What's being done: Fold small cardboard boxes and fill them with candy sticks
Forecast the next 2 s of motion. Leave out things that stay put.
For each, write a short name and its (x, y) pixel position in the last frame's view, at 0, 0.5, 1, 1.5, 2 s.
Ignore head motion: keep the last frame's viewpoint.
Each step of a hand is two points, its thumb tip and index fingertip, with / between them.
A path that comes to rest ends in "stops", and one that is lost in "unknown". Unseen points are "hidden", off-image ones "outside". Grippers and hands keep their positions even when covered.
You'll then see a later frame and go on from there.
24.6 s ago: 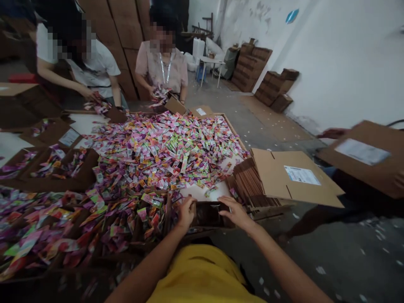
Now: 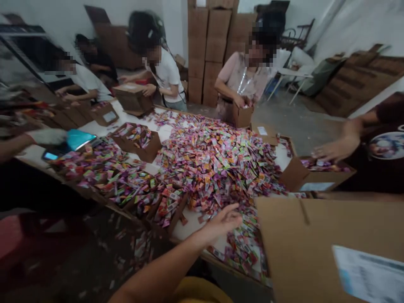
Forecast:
small brown cardboard box: hidden (208, 226) (213, 237) (206, 245) (213, 230)
left hand: (241, 221)/(239, 210) (199, 207)/(193, 199) (202, 230)/(197, 205) (193, 226)/(193, 225) unknown

